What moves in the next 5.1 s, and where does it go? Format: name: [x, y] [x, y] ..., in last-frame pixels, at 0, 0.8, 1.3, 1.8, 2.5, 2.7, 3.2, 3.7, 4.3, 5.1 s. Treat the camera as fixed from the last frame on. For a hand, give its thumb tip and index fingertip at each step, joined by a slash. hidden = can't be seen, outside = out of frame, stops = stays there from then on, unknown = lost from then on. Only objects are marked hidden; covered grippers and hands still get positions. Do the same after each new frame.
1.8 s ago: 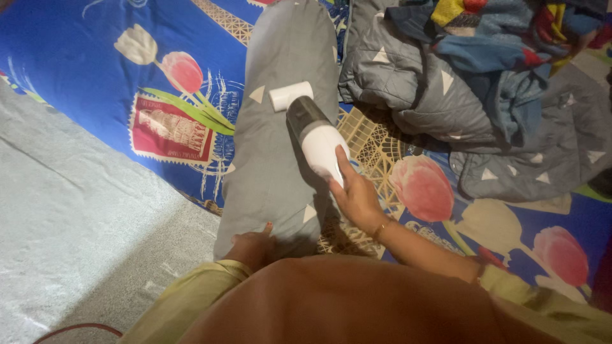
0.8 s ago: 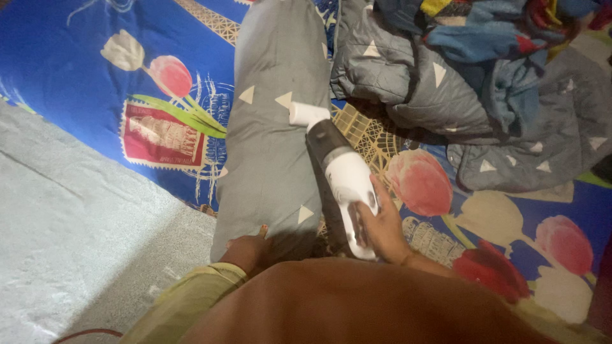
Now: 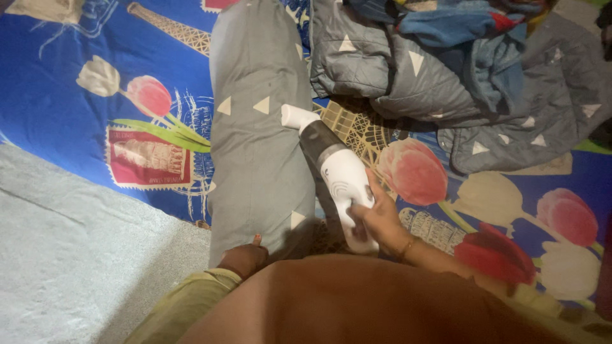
white handheld vacuum cleaner: [339, 170] [340, 170] [339, 158] [314, 124] [309, 77] [324, 103] [338, 180] [330, 158] [323, 146] [328, 150]
left hand: [261, 258]/[262, 255] [263, 263]/[260, 260] [265, 266]/[259, 262] [261, 257]/[259, 257] [262, 253]/[258, 235] [259, 245]/[259, 237] [257, 269]/[258, 262] [257, 268]/[260, 255] stops
right hand: [350, 208]/[368, 169] [357, 216]/[374, 174] [357, 202]/[367, 156] [327, 163]/[339, 124] [320, 113]/[338, 72] [336, 140]/[353, 101] [356, 226]/[370, 177] [352, 201]/[360, 157] [341, 190]/[351, 149] [342, 191]/[356, 148]

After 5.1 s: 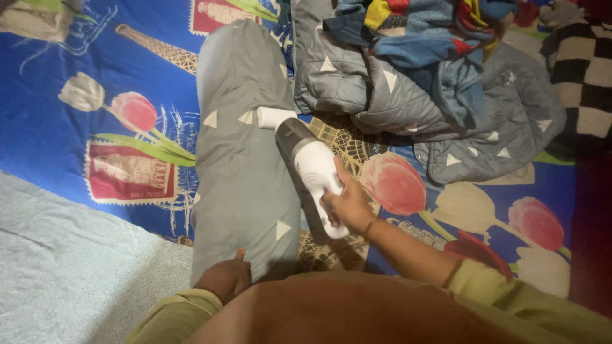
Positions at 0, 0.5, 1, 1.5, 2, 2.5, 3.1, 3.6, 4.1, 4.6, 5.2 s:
white handheld vacuum cleaner: [312, 160] [329, 198] [322, 173] [331, 200] [324, 175] [318, 147] [323, 160] [322, 167] [317, 203] [291, 198] [273, 112]
gray bolster pillow with white triangles: [246, 153] [246, 152] [248, 154] [247, 154] [244, 153] [245, 144] [242, 147] [246, 148] [220, 170] [199, 169] [185, 164]
left hand: [246, 279]/[245, 272] [244, 292]/[243, 279] [242, 294]/[238, 284] [238, 291]/[241, 277] [242, 259]/[243, 264] [230, 194]/[216, 185] [233, 187]/[208, 199] [225, 186]/[216, 183] [178, 212]/[169, 214] [178, 231]/[170, 218] [184, 265]/[179, 253]
right hand: [326, 199]/[339, 158] [350, 245]/[356, 204] [338, 211]/[348, 173] [350, 245]/[360, 204] [336, 211]/[349, 164] [326, 184]/[344, 150] [331, 200]/[348, 163] [331, 207]/[349, 170] [331, 243]/[345, 200] [306, 235]/[317, 204] [279, 143]/[301, 116]

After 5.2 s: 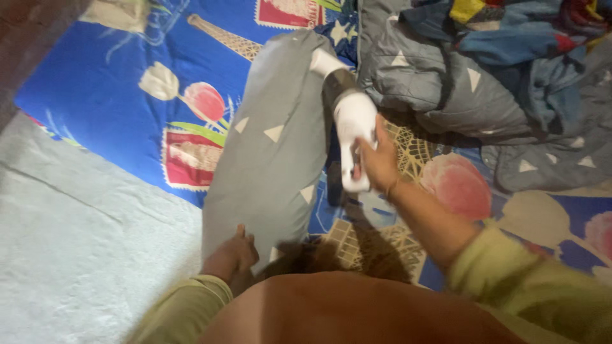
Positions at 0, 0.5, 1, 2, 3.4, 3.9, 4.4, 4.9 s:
white handheld vacuum cleaner: [352, 112] [348, 162] [351, 100] [331, 85] [361, 126] [361, 88] [360, 149] [354, 117]
gray bolster pillow with white triangles: [268, 161] [262, 168] [272, 175] [267, 156] stops
left hand: [254, 254]/[248, 242] [244, 284]/[236, 286] [264, 267]/[252, 264] [243, 249]/[242, 244] [250, 257]/[248, 255] stops
right hand: [358, 143]/[378, 116] [355, 203]/[370, 167] [359, 131]/[376, 97] [339, 123]/[354, 81] [370, 156]/[389, 134] [364, 116]/[364, 113] [368, 188]/[376, 160] [365, 154]/[375, 124]

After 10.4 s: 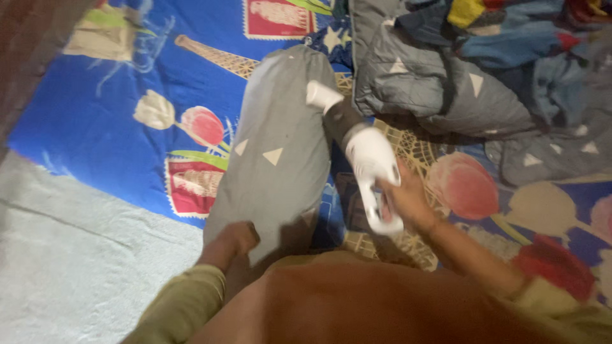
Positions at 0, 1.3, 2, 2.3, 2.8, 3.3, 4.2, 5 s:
white handheld vacuum cleaner: [365, 149] [370, 172] [388, 209] [386, 208] [352, 179] [373, 183] [388, 171] [383, 175]
gray bolster pillow with white triangles: hidden [275, 176] [277, 178] [280, 173] [261, 145] [277, 149] [305, 164] [308, 164]
right hand: [377, 181]/[381, 157] [389, 215]/[398, 179] [405, 246]/[410, 213] [402, 246]/[404, 212] [366, 212]/[365, 185] [387, 220]/[392, 185] [409, 218]/[425, 178] [401, 217]/[418, 177]

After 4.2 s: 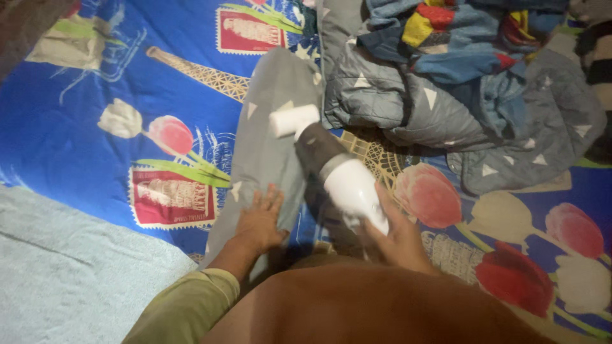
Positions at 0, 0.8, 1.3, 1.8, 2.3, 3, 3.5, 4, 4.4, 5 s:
white handheld vacuum cleaner: [344, 177] [340, 180] [322, 118] [332, 149] [339, 149] [332, 108] [346, 190] [341, 127] [330, 163] [304, 121]
left hand: [287, 236]/[280, 192] [301, 255]/[297, 214] [292, 259]/[289, 217] [286, 263]/[282, 216] [282, 271]/[281, 220] [276, 251]/[278, 219] [268, 270]/[271, 218] [276, 265]/[272, 218] [273, 263]/[274, 219] [272, 257]/[274, 218]
right hand: [365, 222]/[379, 183] [356, 221]/[372, 182] [328, 155]/[351, 116] [337, 182]/[361, 152] [350, 183]/[373, 152] [337, 137]/[361, 108] [353, 237]/[369, 196] [348, 163]/[367, 125] [345, 201]/[363, 156] [325, 159]/[330, 111]

